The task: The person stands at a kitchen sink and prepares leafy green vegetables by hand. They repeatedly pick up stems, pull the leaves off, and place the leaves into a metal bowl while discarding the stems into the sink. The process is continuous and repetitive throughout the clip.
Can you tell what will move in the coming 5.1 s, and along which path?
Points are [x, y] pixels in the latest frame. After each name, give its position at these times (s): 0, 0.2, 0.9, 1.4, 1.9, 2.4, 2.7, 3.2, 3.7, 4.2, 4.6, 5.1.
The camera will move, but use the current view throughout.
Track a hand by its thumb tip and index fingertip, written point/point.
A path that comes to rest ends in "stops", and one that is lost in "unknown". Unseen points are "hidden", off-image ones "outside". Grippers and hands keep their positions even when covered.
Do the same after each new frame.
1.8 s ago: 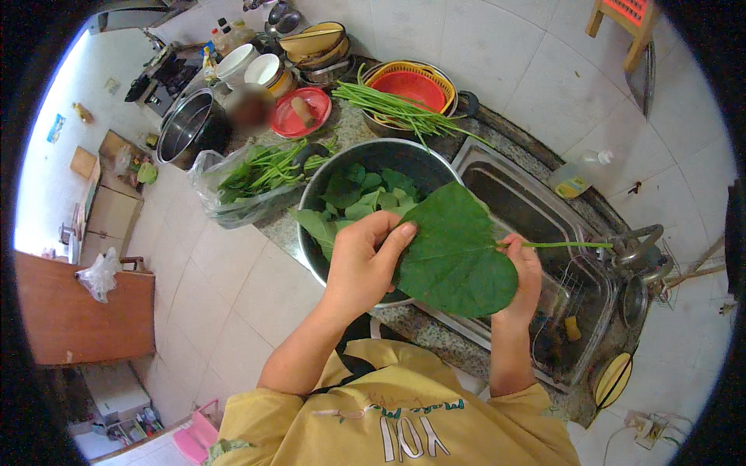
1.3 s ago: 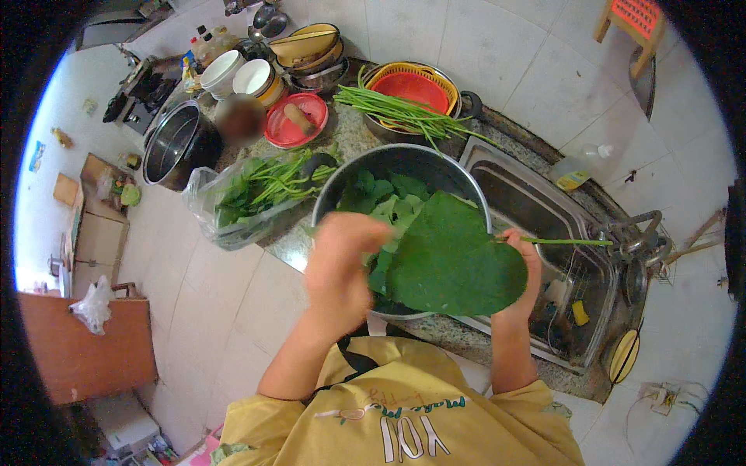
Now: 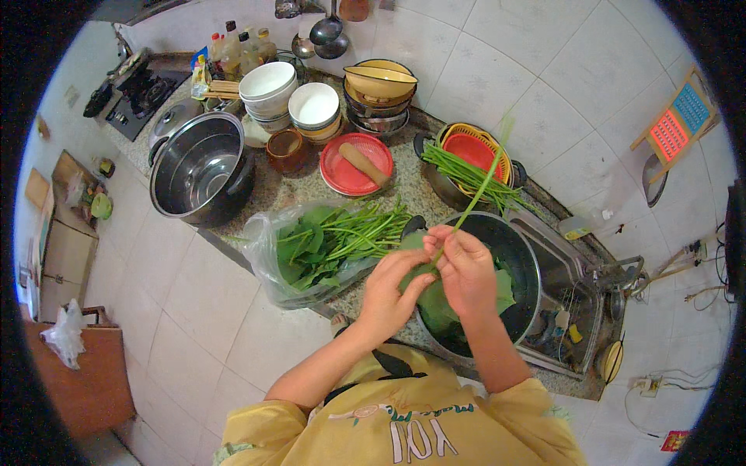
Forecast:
large green leaf: [417, 266] [427, 294] [464, 323] [461, 298] stops
green vegetable stem: [476, 198] [518, 239] [559, 315] [517, 201] [475, 174] hidden hidden hidden hidden hidden hidden hidden
long curved green stem: hidden hidden hidden hidden hidden hidden [348, 230] [307, 227] [411, 273] [496, 280] [497, 267] [495, 284]
left hand: [427, 276]/[426, 257] [444, 283]/[443, 274] [484, 303]/[487, 301] [436, 285]/[440, 260] [366, 316]/[373, 306] [362, 296]/[368, 284] [355, 243]/[364, 233] [339, 227]/[353, 213] [433, 282]/[448, 266] [393, 272]/[395, 261] [404, 274]/[407, 246] [364, 265]/[371, 251]
right hand: [451, 235]/[439, 233] [503, 244]/[493, 244] [568, 315]/[562, 309] [528, 220]/[528, 208] [471, 171]/[470, 163] [472, 193]/[475, 183] [475, 260]/[472, 255] [473, 287]/[472, 274] [469, 279]/[469, 260] [581, 280]/[570, 276] [578, 283]/[565, 281] [556, 285]/[545, 288]

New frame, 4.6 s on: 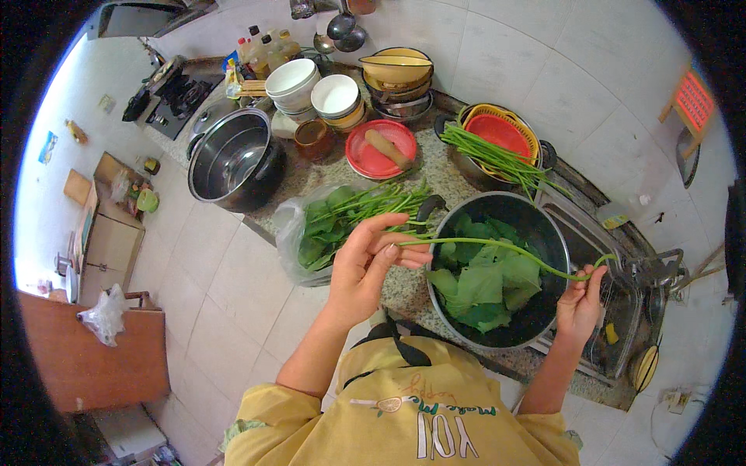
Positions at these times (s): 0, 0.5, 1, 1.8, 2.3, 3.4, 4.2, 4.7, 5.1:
long curved green stem: [507, 246] [506, 265] [479, 281] [486, 282] [479, 273] [582, 195] [513, 142] [504, 153] hidden
left hand: [397, 244]/[403, 218] [370, 239]/[378, 225] [396, 247]/[411, 224] [472, 287]/[476, 279] [456, 271]/[458, 270] [408, 286]/[411, 286] [382, 297]/[386, 294] [377, 304]/[381, 301] [369, 267]/[371, 264]
right hand: [605, 272]/[591, 269] [577, 271]/[565, 274] [513, 279]/[510, 278] [543, 267]/[543, 252] [529, 275]/[534, 261] [563, 147]/[558, 137] [503, 131]/[488, 122] [485, 137]/[475, 131] [491, 136]/[486, 126]

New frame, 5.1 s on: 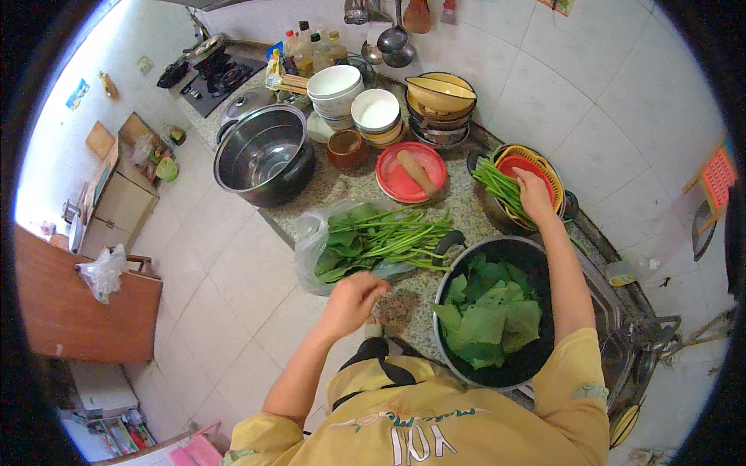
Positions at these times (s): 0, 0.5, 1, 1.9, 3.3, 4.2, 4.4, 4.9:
long green vegetable stem: hidden [381, 225] [450, 220] [481, 313] [457, 305] [440, 303] [426, 299] [467, 347]
left hand: [381, 289]/[382, 286] [365, 225]/[366, 222] [401, 250]/[404, 255] [456, 329]/[472, 304] [499, 340]/[512, 338] [495, 342]/[513, 334] [484, 336]/[498, 331] [501, 339]/[483, 358]
right hand: [519, 178]/[516, 167] [505, 286]/[499, 276] [485, 307]/[479, 291] [528, 323]/[537, 312] [517, 340]/[503, 353] [505, 347]/[499, 348] [507, 344]/[508, 340] [542, 348]/[544, 341]

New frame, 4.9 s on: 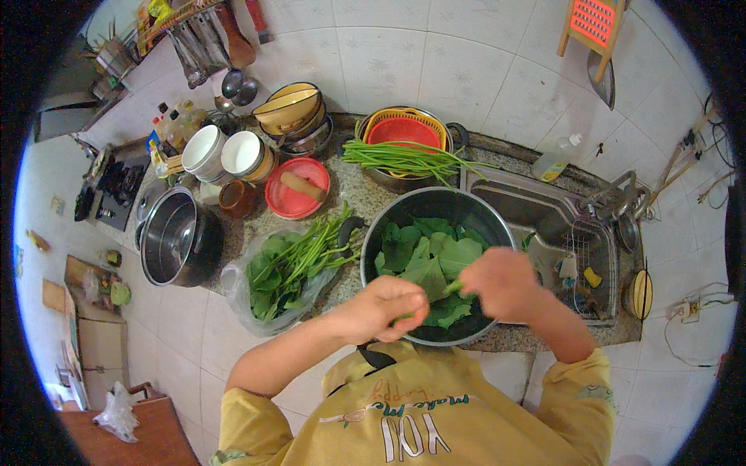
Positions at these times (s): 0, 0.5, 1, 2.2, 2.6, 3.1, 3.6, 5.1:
long green vegetable stem: [390, 319] [397, 288] [376, 231] [421, 154] hidden hidden hidden hidden
pair of leafy green stems: hidden hidden hidden hidden [301, 267] [289, 252] [312, 261] [433, 250]
left hand: [421, 296]/[415, 322] [409, 288]/[432, 268] [308, 195]/[304, 178] [299, 297]/[302, 287] [300, 275]/[298, 266] [288, 266]/[284, 260] [308, 277]/[302, 266] [330, 285]/[335, 259]
right hand: [473, 283]/[467, 276] [567, 240]/[579, 223] [424, 260]/[404, 250] [435, 154]/[427, 144] [415, 179]/[409, 172] [426, 225]/[417, 218] [324, 253]/[316, 242] [498, 210]/[489, 213]

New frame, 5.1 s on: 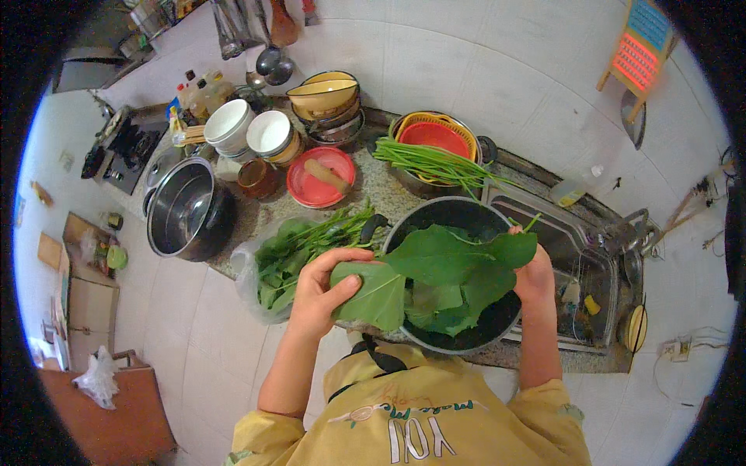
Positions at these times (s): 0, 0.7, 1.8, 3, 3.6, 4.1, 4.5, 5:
pair of leafy green stems: [460, 259] [467, 257] [490, 259] [527, 267] [529, 251] [518, 247] [519, 258] [520, 259]
left hand: [360, 280]/[366, 254] [426, 285]/[429, 257] [418, 284]/[439, 255] [419, 258]/[428, 259] [431, 246]/[434, 216] [453, 271]/[454, 272] [438, 253]/[461, 282] [453, 303]/[465, 270]
right hand: [522, 228]/[513, 230] [525, 233]/[515, 234] [549, 248]/[540, 246] [594, 274]/[582, 268] [590, 268]/[584, 258] [595, 264]/[588, 255] [592, 259]/[584, 254] [589, 258]/[582, 253]

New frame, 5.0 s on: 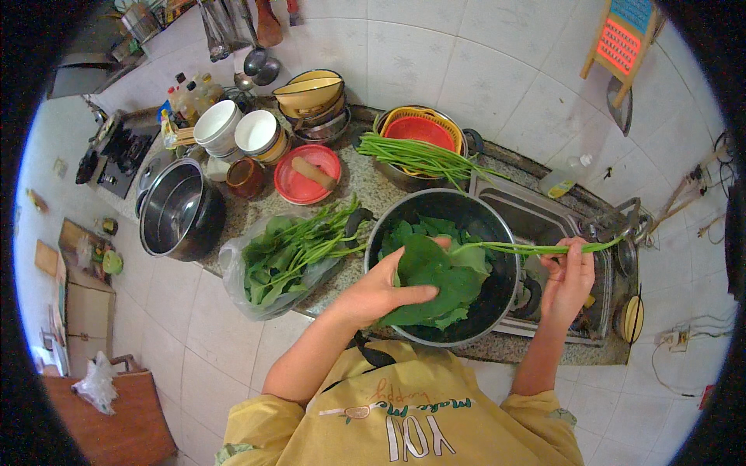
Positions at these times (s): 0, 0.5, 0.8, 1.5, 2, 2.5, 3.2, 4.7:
pair of leafy green stems: [504, 247] [500, 249] [496, 251] [489, 254] [490, 249] [489, 240] [494, 239] [494, 262]
left hand: [435, 292]/[447, 259] [418, 249]/[418, 243] [408, 240]/[416, 241] [407, 243]/[410, 237] [396, 278]/[403, 211] [403, 287]/[416, 247] [375, 302]/[412, 243] [418, 303]/[426, 295]
right hand: [577, 245]/[569, 240] [575, 246]/[566, 241] [577, 247]/[567, 242] [578, 246]/[569, 242] [580, 242]/[570, 238] [582, 239]/[572, 236] [594, 237]/[584, 232] [572, 232]/[559, 230]

